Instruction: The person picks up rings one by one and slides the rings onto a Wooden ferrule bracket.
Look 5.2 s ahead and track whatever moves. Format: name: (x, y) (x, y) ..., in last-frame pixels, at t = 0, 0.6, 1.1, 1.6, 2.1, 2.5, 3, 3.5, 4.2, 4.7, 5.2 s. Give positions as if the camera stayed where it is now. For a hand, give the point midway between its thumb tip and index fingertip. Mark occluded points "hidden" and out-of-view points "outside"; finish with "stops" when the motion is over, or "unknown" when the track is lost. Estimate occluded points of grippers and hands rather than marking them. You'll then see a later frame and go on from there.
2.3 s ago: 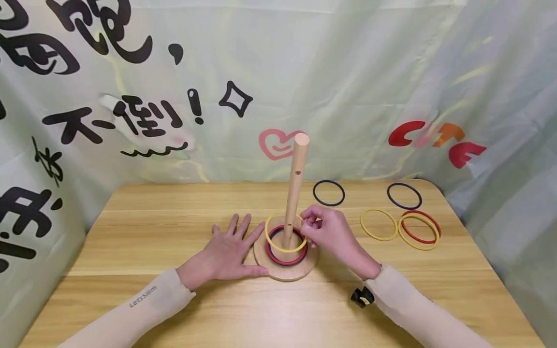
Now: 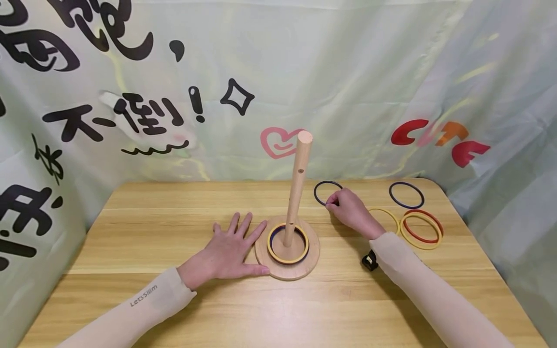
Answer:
blue plastic ring: (329, 193) (329, 193) (333, 212) (326, 214) (314, 158) (303, 163) (291, 188) (286, 216) (287, 242) stops
right hand: (331, 207) (334, 194) (343, 198) (346, 193) (343, 143) (326, 153) (312, 178) (306, 204) (301, 230) stops

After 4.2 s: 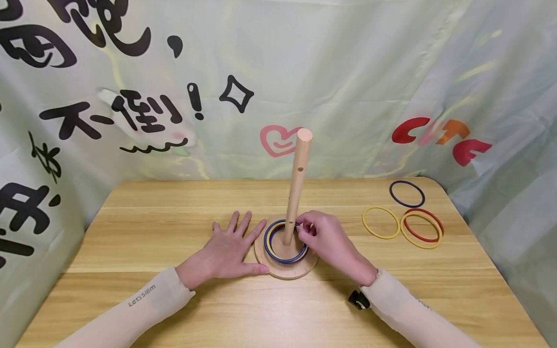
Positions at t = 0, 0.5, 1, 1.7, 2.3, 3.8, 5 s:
yellow plastic ring: (381, 222) (381, 222) (381, 222) (381, 222) (381, 222) (380, 222) (340, 250)
right hand: (301, 228) (303, 228) (305, 230) (308, 227) (342, 221) (379, 238) (362, 236)

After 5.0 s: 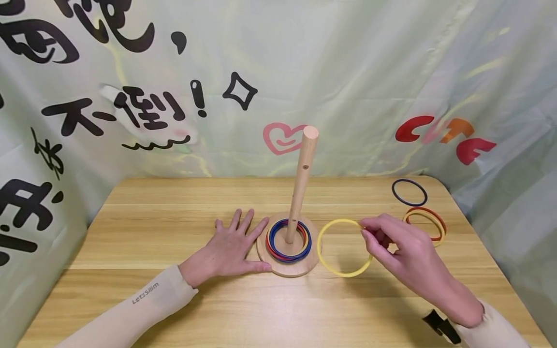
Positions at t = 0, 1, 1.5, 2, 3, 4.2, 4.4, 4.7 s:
yellow plastic ring: (345, 248) (331, 175) (317, 155) (298, 178) (289, 225) (288, 236) stops
right hand: (367, 235) (367, 156) (350, 144) (327, 169) (312, 217) (313, 227) (320, 225) (349, 220)

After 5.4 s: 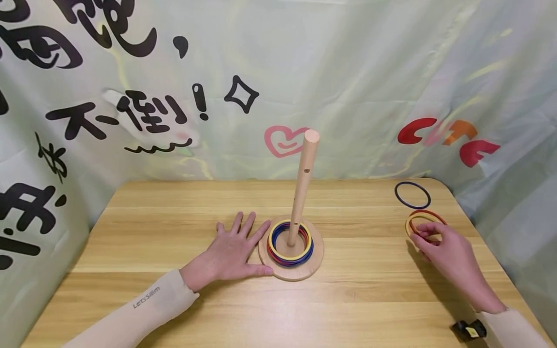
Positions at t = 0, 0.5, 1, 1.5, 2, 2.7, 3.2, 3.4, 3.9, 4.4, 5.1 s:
yellow plastic ring: (426, 231) (427, 230) (418, 218) (386, 230) (360, 250) (342, 192) (317, 158) (307, 159) (294, 193) (290, 220) (290, 238)
right hand: (418, 235) (422, 244) (426, 234) (405, 238) (383, 235) (368, 175) (350, 146) (339, 149) (319, 184) (314, 212) (311, 229)

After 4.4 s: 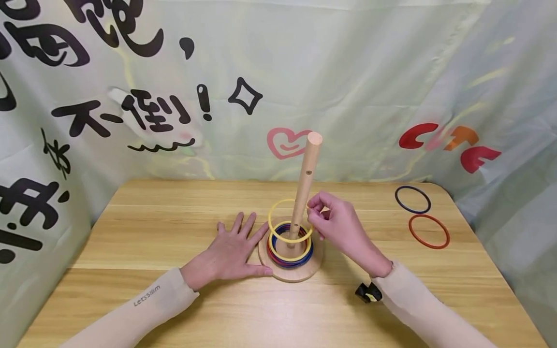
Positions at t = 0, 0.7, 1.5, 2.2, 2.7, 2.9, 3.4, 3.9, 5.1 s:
yellow plastic ring: (291, 221) (290, 240) stops
red plastic ring: (429, 231) (429, 231) (429, 231) (429, 231) (428, 231) (425, 234) (402, 231) (376, 253) (334, 156)
right hand: (314, 214) (311, 231) (335, 232) (420, 231) (426, 243) (425, 246) (414, 237) (396, 242) (364, 145)

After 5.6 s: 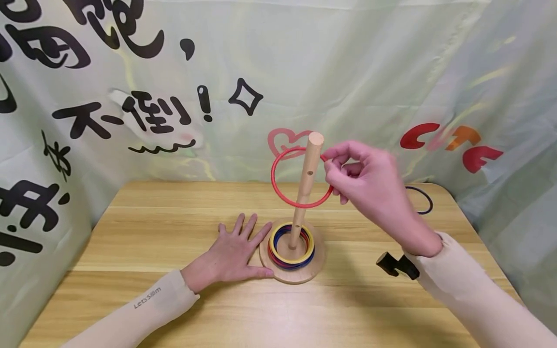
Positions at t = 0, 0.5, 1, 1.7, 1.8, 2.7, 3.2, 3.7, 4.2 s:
red plastic ring: (302, 177) (296, 213) (292, 235) (290, 241) stops
blue plastic ring: (415, 200) (415, 200) (415, 200) (415, 200) (415, 200) (415, 200) (415, 200) (414, 199) (403, 199)
right hand: (330, 167) (320, 205) (315, 228) (313, 232) (314, 232) (386, 210) (417, 202) (415, 210) (408, 207)

